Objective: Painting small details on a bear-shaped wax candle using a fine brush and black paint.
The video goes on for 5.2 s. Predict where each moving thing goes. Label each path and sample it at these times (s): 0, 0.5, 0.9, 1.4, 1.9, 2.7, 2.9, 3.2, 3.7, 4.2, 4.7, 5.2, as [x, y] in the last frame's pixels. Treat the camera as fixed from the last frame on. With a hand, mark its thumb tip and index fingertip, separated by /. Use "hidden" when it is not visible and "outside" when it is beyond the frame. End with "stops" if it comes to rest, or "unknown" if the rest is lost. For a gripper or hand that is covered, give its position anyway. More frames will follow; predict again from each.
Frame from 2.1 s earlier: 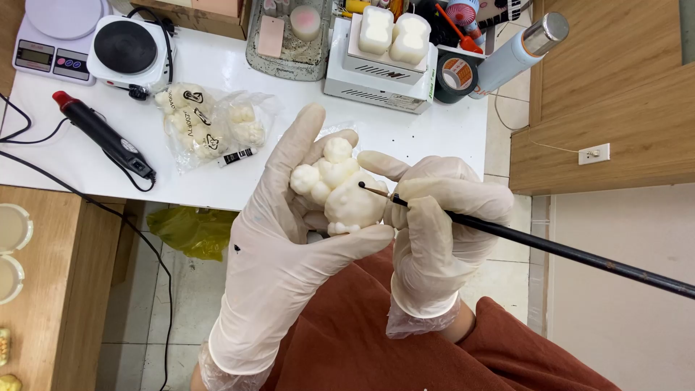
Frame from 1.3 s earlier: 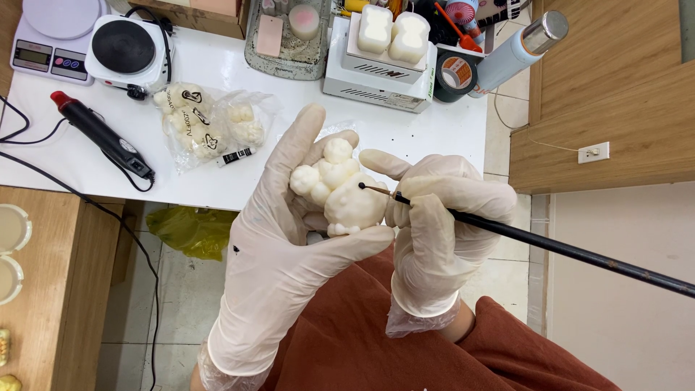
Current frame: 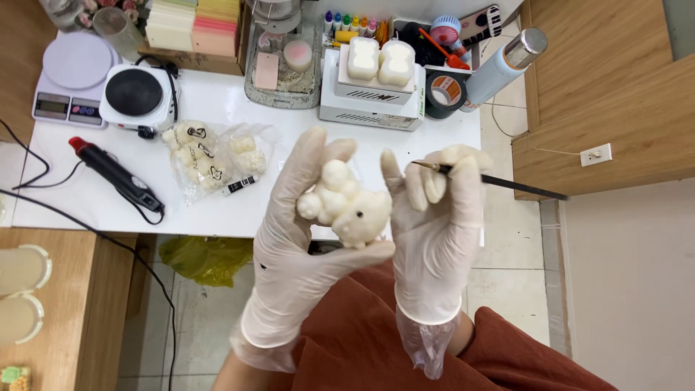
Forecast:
white bear-shaped wax candle: [347, 205] [381, 176] [376, 174] [370, 169] [328, 177] [326, 228] [331, 237] [335, 235] [334, 225] [341, 227] stops
fine black-handled paintbrush: [490, 180] [477, 152] [473, 149] [459, 153] [429, 165] [491, 249] [489, 251] [489, 237] [500, 243] [507, 261] stops
left hand: [391, 256]/[317, 135] [413, 218]/[339, 130] [414, 221]/[328, 129] [388, 210]/[340, 126] [289, 222]/[325, 123] [350, 292]/[341, 156] [349, 289]/[348, 173] [374, 276]/[352, 181] [353, 269]/[338, 166] [368, 275]/[341, 168] stops
right hand: [473, 171]/[447, 182] [456, 129]/[444, 129] [458, 130]/[440, 129] [446, 128]/[431, 128] [418, 154]/[400, 154] [437, 231]/[435, 223] [430, 236]/[433, 224] [413, 217]/[417, 222] [421, 215]/[423, 220] [422, 231]/[431, 225] [416, 236]/[427, 223] [411, 236]/[422, 223]

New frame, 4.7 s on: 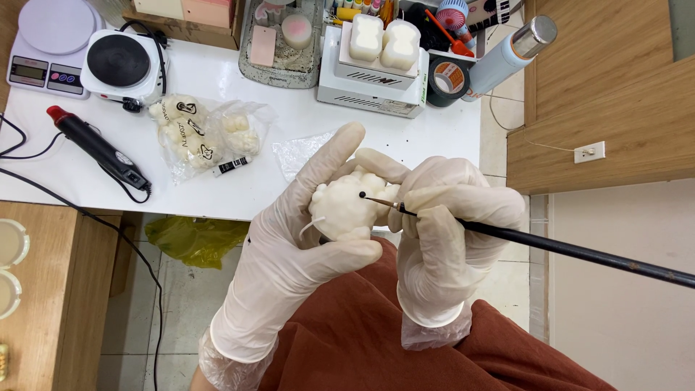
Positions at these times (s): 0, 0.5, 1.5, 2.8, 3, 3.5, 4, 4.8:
fine black-handled paintbrush: [530, 239] [530, 240] [528, 238] [534, 212] [532, 219] [530, 229] [530, 226] [532, 224]
left hand: [380, 258]/[351, 133] [381, 258]/[351, 132] [381, 255]/[354, 131] [380, 260]/[356, 138] [383, 263]/[360, 137] [382, 260]/[358, 142] [382, 260]/[361, 139] [381, 262]/[359, 145]
right hand: [436, 212]/[446, 198] [429, 211]/[441, 198] [430, 206]/[446, 195] [459, 192]/[462, 197] [456, 199]/[458, 201] [441, 208]/[442, 203] [443, 203]/[438, 207] [446, 199]/[452, 201]

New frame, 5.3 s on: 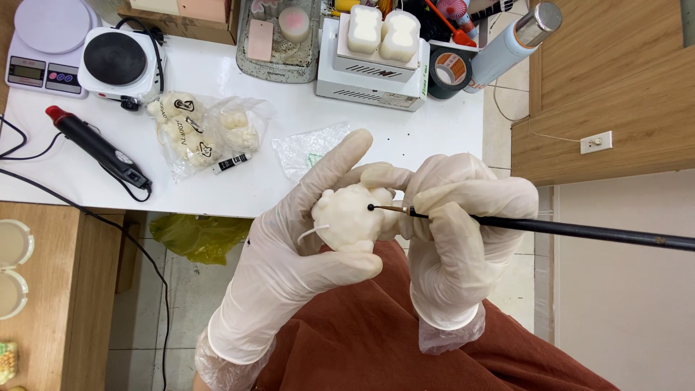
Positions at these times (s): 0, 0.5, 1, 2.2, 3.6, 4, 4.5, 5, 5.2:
fine black-handled paintbrush: [534, 225] [534, 225] [537, 220] [538, 227] [546, 227] [549, 224] [553, 222] stops
left hand: [380, 264]/[356, 144] [379, 270]/[359, 145] [381, 270]/[363, 143] [381, 266]/[359, 150] [381, 275]/[364, 151] stops
right hand: [448, 201]/[450, 204] [452, 207]/[455, 206] [456, 202]/[460, 205] [449, 208]/[455, 207] [455, 209]/[456, 213] [454, 209]/[456, 212] [452, 207]/[453, 214] [453, 209]/[456, 214] [458, 210]/[465, 206]

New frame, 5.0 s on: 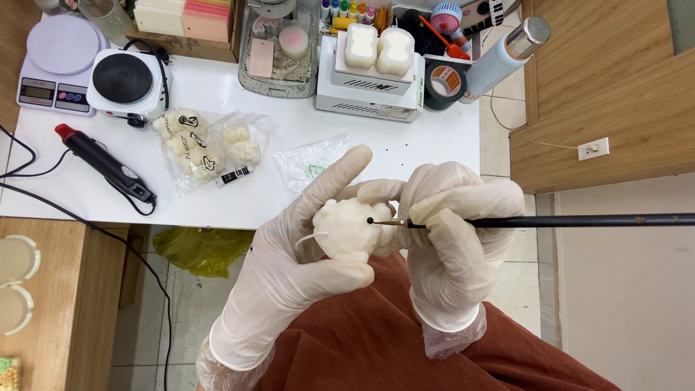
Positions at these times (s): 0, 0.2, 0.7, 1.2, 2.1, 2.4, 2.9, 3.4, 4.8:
white bear-shaped wax candle: [353, 227] [353, 227] [355, 227] [354, 227] [345, 220] [333, 198] [350, 213] [330, 209] [257, 175]
fine black-handled paintbrush: [534, 222] [535, 221] [536, 220] [536, 224] [548, 217] [545, 213] [537, 240] [532, 228] [430, 233]
left hand: [371, 275]/[358, 157] [373, 276]/[357, 161] [374, 274]/[358, 160] [373, 277]/[361, 159] [335, 221]/[338, 140] [264, 171]/[330, 126] [299, 210]/[331, 117] [265, 179]/[330, 121] [305, 170]/[246, 127]
right hand: [439, 210]/[442, 216] [443, 212]/[450, 207] [442, 212]/[443, 218] [441, 213]/[442, 216] [462, 212]/[456, 216] [457, 194]/[445, 203] [456, 209]/[460, 209] [476, 190]/[476, 194] [312, 235]/[310, 228]

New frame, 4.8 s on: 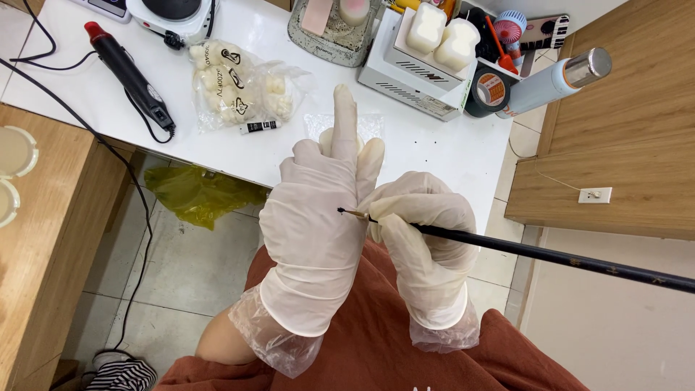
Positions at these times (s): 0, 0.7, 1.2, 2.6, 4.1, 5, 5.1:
white bear-shaped wax candle: [327, 141] [328, 141] [330, 140] [324, 136] [406, 187] [425, 187] [423, 188]
fine black-handled paintbrush: [519, 249] [522, 246] [535, 233] [519, 241] [586, 283] [628, 295] [632, 293]
left hand: [375, 150]/[335, 89] [376, 154]/[337, 88] [375, 151]/[339, 86] [373, 147]/[331, 81] [365, 139]/[402, 99] [417, 189]/[392, 98] [421, 190]/[396, 100]
right hand: [383, 219]/[382, 211] [384, 216]/[381, 214] [397, 210]/[397, 207] [377, 206]/[379, 211] [514, 218]/[516, 211] [552, 223]/[538, 222] [557, 230]/[538, 220]

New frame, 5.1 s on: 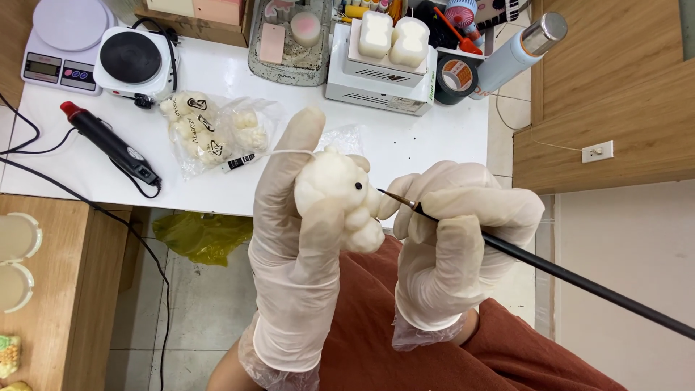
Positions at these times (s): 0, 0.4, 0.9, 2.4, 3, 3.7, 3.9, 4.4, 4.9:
white bear-shaped wax candle: [342, 198] [347, 204] [348, 205] [347, 208] [346, 211] [348, 211] [348, 211] [347, 210] [340, 209]
left hand: [330, 202]/[305, 122] [344, 210]/[311, 135] [345, 210]/[313, 136] [346, 216]/[316, 141] [345, 215]/[314, 144] [348, 217]/[314, 144] [348, 217]/[314, 143] [347, 214]/[316, 141] [276, 183]/[335, 120]
right hand: [460, 214]/[451, 207] [455, 220]/[446, 205] [456, 225]/[443, 214] [453, 221]/[441, 217] [447, 233]/[439, 217] [441, 231]/[435, 216] [442, 227]/[437, 215] [447, 227]/[432, 221] [487, 205]/[484, 212]

